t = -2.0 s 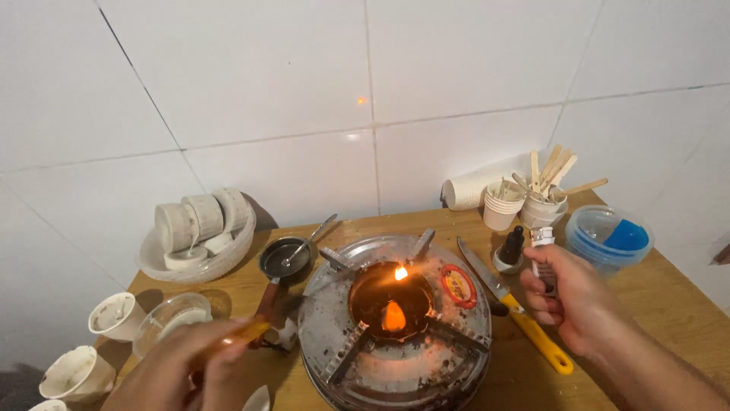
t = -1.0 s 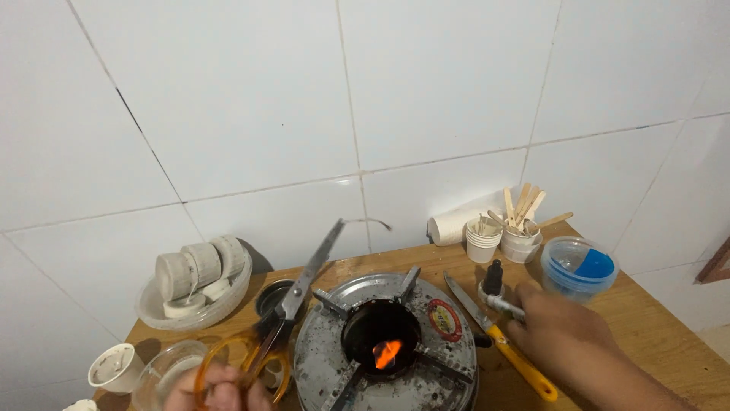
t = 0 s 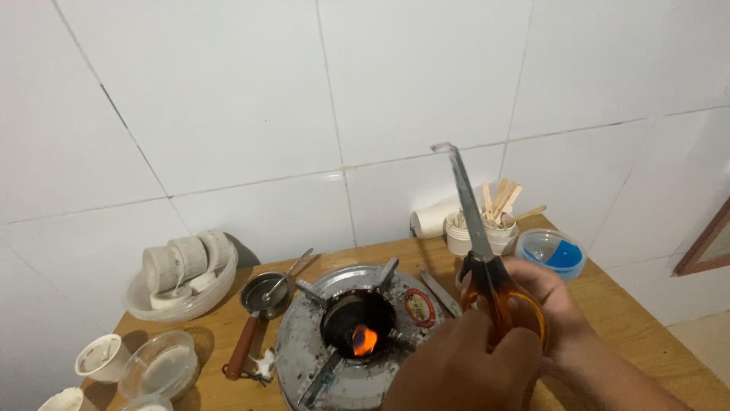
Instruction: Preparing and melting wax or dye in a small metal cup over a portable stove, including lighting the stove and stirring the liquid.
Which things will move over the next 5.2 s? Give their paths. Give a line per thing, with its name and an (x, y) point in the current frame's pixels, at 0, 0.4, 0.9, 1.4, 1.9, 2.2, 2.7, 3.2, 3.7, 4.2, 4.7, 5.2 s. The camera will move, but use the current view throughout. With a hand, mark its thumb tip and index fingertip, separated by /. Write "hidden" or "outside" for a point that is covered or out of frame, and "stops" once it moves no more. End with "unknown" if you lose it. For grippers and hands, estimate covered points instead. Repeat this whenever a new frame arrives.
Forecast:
orange-handled scissors: (484, 257) (522, 245) (536, 298) (521, 317) (518, 338) stops
small metal pan with wooden handle: (263, 297) (263, 297) (263, 297) (263, 297) (264, 298) (264, 299) (263, 300) (248, 274) (287, 262) (332, 285) (351, 299) (352, 304)
small metal spoon: (287, 274) (287, 274) (287, 274) (287, 274) (287, 274) (287, 274) (287, 278) (277, 249) (326, 264) (371, 294) (387, 312) (391, 317)
short piece of wick string: (440, 146) (503, 155) hidden hidden hidden hidden hidden hidden hidden hidden hidden hidden
black stove knob: (458, 329) (458, 329) (458, 329) (458, 329) (458, 329) (458, 329) (455, 328) (455, 324) (454, 321) (453, 317) (450, 311) (447, 309)
left hand: (514, 366)/(508, 358) (540, 338)/(533, 311) (240, 296)/(247, 308) (257, 335)/(236, 326) (254, 351)/(235, 361) (255, 352)/(236, 362) (241, 348)/(232, 365) (226, 336)/(211, 345) (247, 339)/(236, 327) (285, 358)/(279, 340) (302, 365)/(290, 349) (306, 366)/(293, 355)
right hand: (488, 296)/(477, 286) (516, 265)/(488, 248) (551, 322)/(545, 313) (552, 340)/(527, 319) (505, 297)/(513, 313) (466, 338)/(462, 331) (460, 337)/(468, 335) (468, 328)/(466, 330) (467, 327)/(463, 326) (466, 323)/(462, 323) (462, 316)/(451, 312) (461, 312)/(440, 303)

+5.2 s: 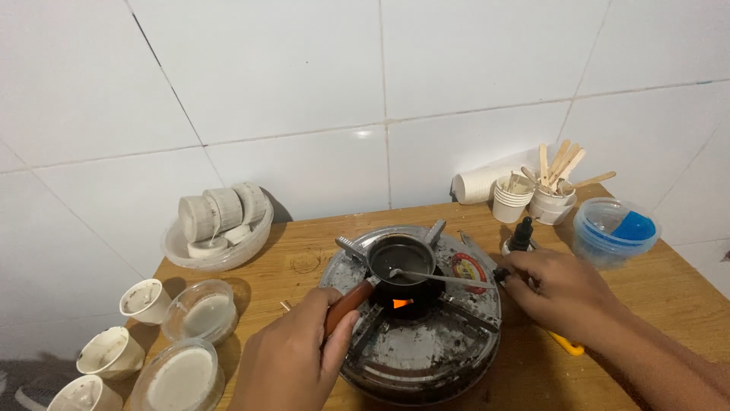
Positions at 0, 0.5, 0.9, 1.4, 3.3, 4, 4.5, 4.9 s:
small metal pan with wooden handle: (399, 263) (399, 269) (398, 272) stops
small metal spoon: (440, 279) (440, 282) (438, 282) (442, 289) (441, 290) (419, 265) (407, 268) (408, 272)
left hand: (352, 321)/(337, 310) (352, 321)/(335, 319) (356, 331)/(348, 320) (365, 347)/(336, 357) (310, 379)/(251, 408) (362, 346)/(370, 320) (357, 341)/(355, 324) (354, 336)/(355, 318)
right hand: (513, 278)/(488, 268) (512, 278)/(489, 268) (512, 278)/(497, 279) (523, 271)/(501, 264) (486, 316)/(510, 298) (444, 250)/(426, 249) (435, 251)/(416, 257) (432, 250)/(425, 265)

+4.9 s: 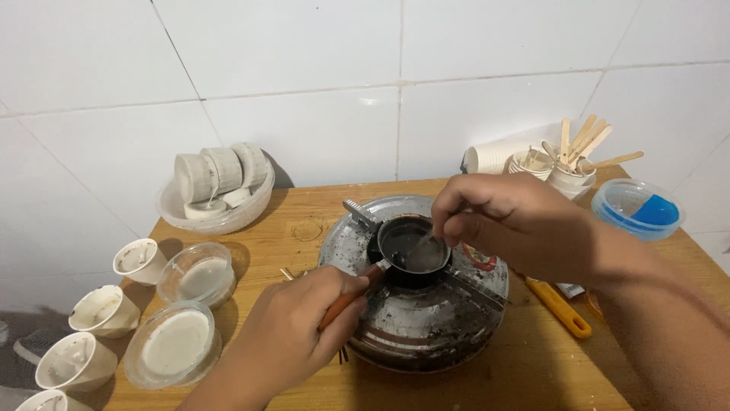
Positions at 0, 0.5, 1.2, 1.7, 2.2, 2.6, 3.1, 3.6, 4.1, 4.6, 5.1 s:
small metal spoon: (420, 243) (408, 227) (407, 241) (415, 220) (429, 223) (446, 218) (414, 230) (419, 217) (424, 207) hidden hidden
right hand: (448, 220)/(438, 236) (444, 211)/(432, 225) (429, 220)/(421, 236) (438, 198)/(431, 211) (439, 205)/(441, 204) (445, 186)/(457, 224) (425, 197)/(404, 216) (430, 194)/(431, 232) (434, 194)/(437, 205) (436, 248)/(422, 250) (449, 212)/(437, 212)

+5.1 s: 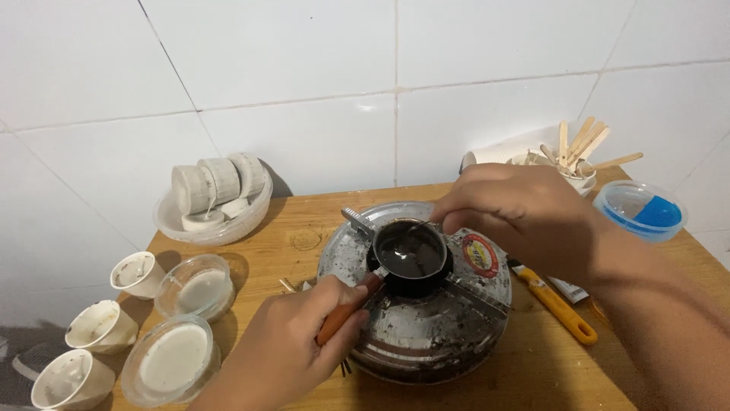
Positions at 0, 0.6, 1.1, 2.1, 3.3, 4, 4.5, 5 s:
small metal spoon: hidden (423, 254) (422, 245) (419, 231) (429, 225) (429, 236) (428, 250) (456, 268)
right hand: (449, 220)/(437, 220) (423, 237)/(423, 249) (448, 224)/(430, 225) (458, 218)/(441, 232) (456, 196)/(445, 214) (454, 201)/(439, 217) (443, 236)/(433, 226) (467, 281)/(475, 269)

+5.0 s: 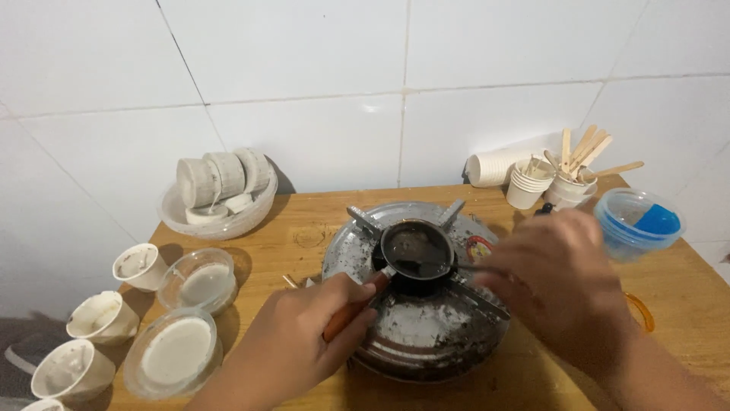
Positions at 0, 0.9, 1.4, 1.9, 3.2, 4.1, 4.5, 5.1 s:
small metal spoon: (462, 268) (462, 256) (461, 268) (451, 248) (437, 252) (436, 250) (431, 264) (433, 253)
right hand: (473, 282)/(480, 270) (486, 262)/(492, 266) (491, 268)/(484, 270) (489, 262)/(481, 256) (482, 267)/(476, 269) (484, 268)/(473, 269) (479, 275)/(467, 276) (479, 272)/(469, 269)

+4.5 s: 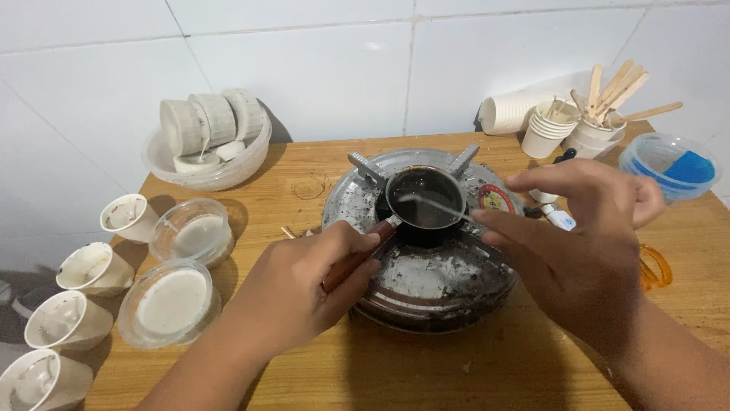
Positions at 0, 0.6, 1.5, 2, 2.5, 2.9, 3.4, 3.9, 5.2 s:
small metal spoon: (440, 207) (443, 194) (458, 186) (447, 190) (445, 192) (449, 187) (444, 191) (445, 189) (466, 181)
right hand: (494, 217)/(481, 220) (494, 214)/(483, 211) (504, 202)/(492, 203) (497, 207)/(485, 205) (489, 215)/(481, 212) (497, 209)/(481, 207) (493, 215)/(478, 213) (496, 209)/(481, 206) (516, 195)/(504, 192)

